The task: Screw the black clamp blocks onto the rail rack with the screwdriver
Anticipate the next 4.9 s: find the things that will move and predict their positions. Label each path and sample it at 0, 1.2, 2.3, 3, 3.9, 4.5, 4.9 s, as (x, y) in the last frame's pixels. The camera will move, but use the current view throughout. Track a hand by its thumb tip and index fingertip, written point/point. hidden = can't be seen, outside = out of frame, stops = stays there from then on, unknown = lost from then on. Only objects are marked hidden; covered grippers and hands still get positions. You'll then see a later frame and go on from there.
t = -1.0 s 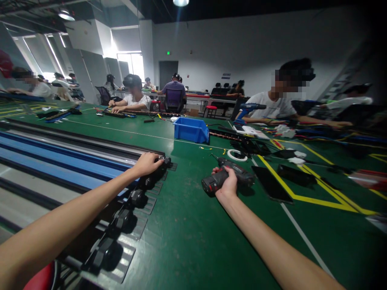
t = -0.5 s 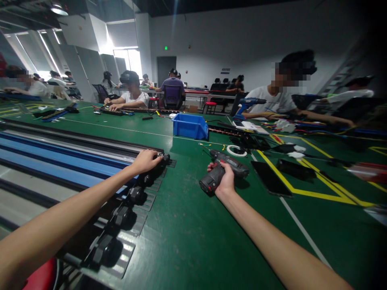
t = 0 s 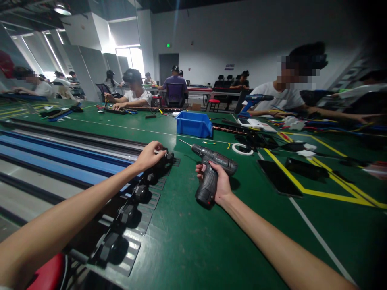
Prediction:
black cordless screwdriver: (210, 171) (209, 174) (209, 174) (208, 174) (209, 174) (214, 180) (212, 180)
left hand: (166, 151)/(163, 150) (165, 150)/(165, 152) (162, 149)/(165, 149) (162, 150)/(165, 150) (164, 153)/(168, 146) (165, 154)/(156, 160) (166, 154)/(155, 159)
right hand: (211, 163)/(203, 164) (206, 162)/(199, 166) (206, 162)/(197, 168) (205, 162)/(196, 169) (206, 162)/(196, 168) (211, 168)/(203, 174) (208, 169)/(201, 175)

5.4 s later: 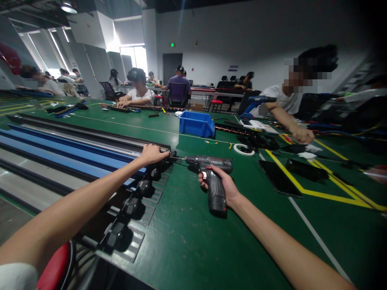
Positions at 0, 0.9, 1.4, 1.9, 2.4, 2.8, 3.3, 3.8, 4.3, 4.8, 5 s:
black cordless screwdriver: (214, 177) (214, 174) (213, 174) (213, 174) (212, 174) (212, 175) (219, 173) (210, 168) stops
left hand: (170, 152)/(159, 157) (170, 152)/(160, 157) (170, 152)/(160, 156) (170, 152)/(160, 156) (170, 152)/(159, 156) (170, 152)/(160, 156) (162, 145)/(155, 152) (152, 145)/(145, 153) (149, 144)/(143, 152) (147, 142)/(141, 150) (147, 141)/(141, 150)
right hand: (210, 166)/(203, 172) (206, 165)/(205, 170) (206, 165)/(204, 171) (206, 165)/(204, 171) (205, 165)/(203, 172) (205, 167)/(202, 171) (217, 163)/(212, 163) (209, 167)/(208, 179) (182, 159)/(184, 150) (170, 164)/(171, 152) (169, 164)/(170, 152)

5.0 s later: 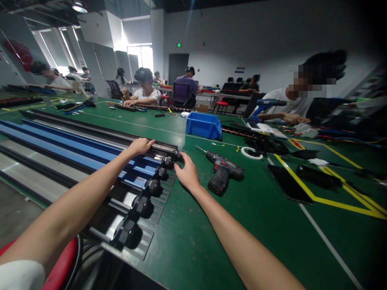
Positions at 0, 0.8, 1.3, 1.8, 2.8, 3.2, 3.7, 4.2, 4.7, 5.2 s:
right hand: (177, 164)/(178, 152) (173, 167)/(176, 151) (173, 168)/(176, 152) stops

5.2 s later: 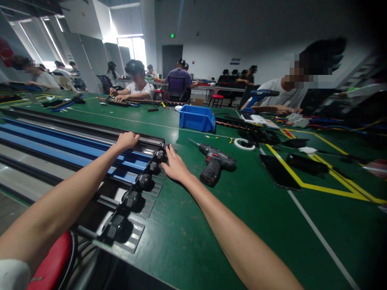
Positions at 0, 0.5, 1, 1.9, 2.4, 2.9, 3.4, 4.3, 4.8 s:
black clamp block with knob: (118, 228) (118, 228) (118, 228) hidden hidden hidden (111, 219) (175, 162) (180, 166)
right hand: (163, 164)/(166, 146) (163, 164)/(166, 147) (161, 154)/(157, 144) (86, 245)/(93, 231) (87, 242)/(96, 230) (86, 243)/(97, 233) (86, 247)/(91, 232) (170, 156)/(168, 155) (174, 151)/(174, 148)

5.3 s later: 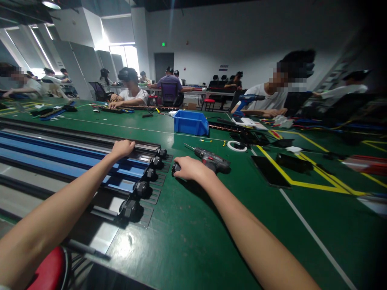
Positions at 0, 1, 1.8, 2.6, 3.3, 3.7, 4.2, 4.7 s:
black clamp block with knob: (177, 168) (178, 168) (176, 167) (223, 137) (224, 150) stops
right hand: (177, 174)/(176, 167) (175, 175)/(175, 164) (171, 174)/(177, 167) (222, 128)/(222, 129) (223, 146)/(228, 140) (224, 148)/(227, 141) (225, 148)/(229, 142) (226, 146)/(229, 143)

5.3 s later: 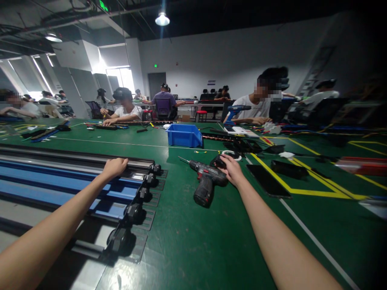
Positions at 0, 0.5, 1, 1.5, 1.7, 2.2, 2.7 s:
black clamp block with knob: (218, 163) (220, 159) (204, 144) (179, 172) (180, 175) (180, 177) (180, 179)
right hand: (220, 157)/(222, 155) (221, 152)/(224, 150) (202, 140)/(204, 134) (176, 178)/(174, 165) (178, 180)/(175, 169) (155, 181)/(155, 172) outside/(70, 286)

